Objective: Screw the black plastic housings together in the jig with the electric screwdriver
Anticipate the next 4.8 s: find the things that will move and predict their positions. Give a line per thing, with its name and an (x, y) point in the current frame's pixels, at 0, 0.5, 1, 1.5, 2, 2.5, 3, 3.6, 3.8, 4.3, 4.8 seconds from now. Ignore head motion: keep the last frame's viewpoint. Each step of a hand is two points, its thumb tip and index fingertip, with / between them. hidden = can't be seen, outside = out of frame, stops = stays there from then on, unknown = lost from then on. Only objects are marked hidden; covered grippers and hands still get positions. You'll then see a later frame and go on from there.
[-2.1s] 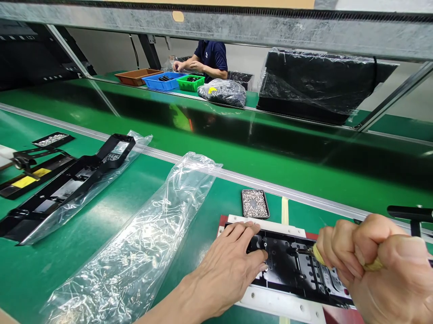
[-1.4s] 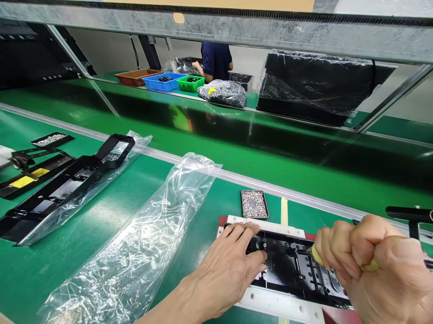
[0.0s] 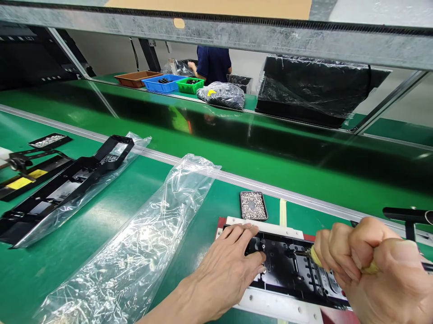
yellow-handled corded electric tool: (354, 262) (355, 262) (391, 265) (382, 258) (375, 253) (370, 256) (367, 259) (359, 259) (358, 260) (356, 261) (355, 261)
right hand: (365, 225)/(367, 272) (367, 222)/(366, 269) (425, 226)/(426, 277) (406, 221)/(402, 264) (388, 215)/(385, 260) (376, 214)/(379, 264) (366, 221)/(379, 269) (365, 220)/(377, 269) (364, 219)/(376, 269) (363, 220)/(374, 273) (362, 224)/(368, 272)

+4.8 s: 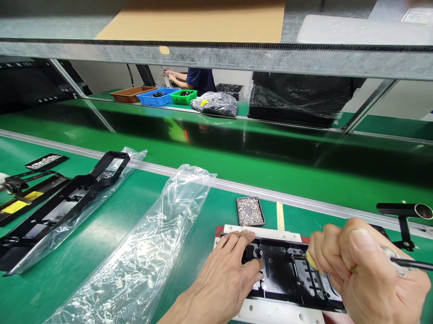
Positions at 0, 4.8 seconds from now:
long black plastic housing: (309, 274) outside
left hand: (257, 269)/(262, 265) (208, 307)/(219, 293)

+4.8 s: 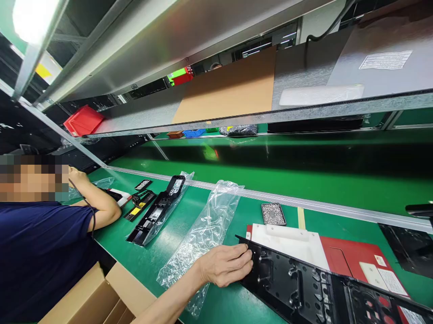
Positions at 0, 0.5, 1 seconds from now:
long black plastic housing: (328, 295) (336, 254) (326, 259)
left hand: (245, 269)/(251, 264) (255, 286)/(263, 280) (259, 286)/(265, 287)

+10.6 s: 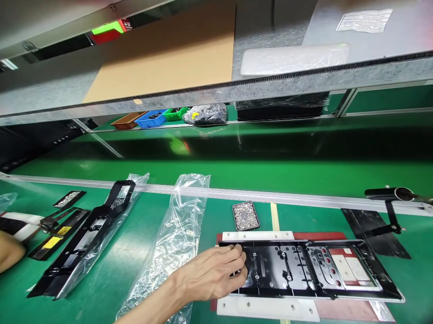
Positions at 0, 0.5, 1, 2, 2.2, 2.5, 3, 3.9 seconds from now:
yellow-handled corded electric tool: hidden hidden hidden (296, 235) (292, 233) (290, 231) (288, 231) (286, 230)
left hand: (238, 267)/(242, 267) (240, 270)/(241, 270) (243, 275)/(241, 273) (237, 275)/(244, 272) (237, 273)/(241, 276) (237, 274)/(240, 280) (237, 273)/(238, 283) (237, 276)/(238, 284)

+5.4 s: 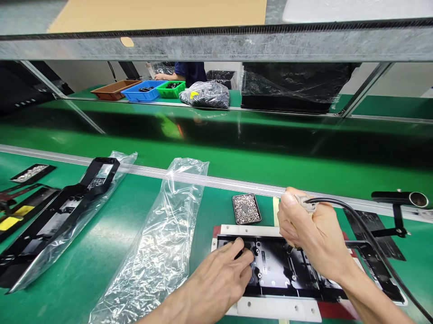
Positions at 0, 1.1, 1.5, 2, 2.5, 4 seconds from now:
yellow-handled corded electric tool: (295, 222) (327, 256) (333, 268) (339, 277) (371, 274) (403, 278)
right hand: (280, 196)/(295, 221) (319, 226)/(327, 260) (330, 238)/(336, 277) (343, 257)/(339, 285) (415, 249)/(388, 290) outside/(419, 298)

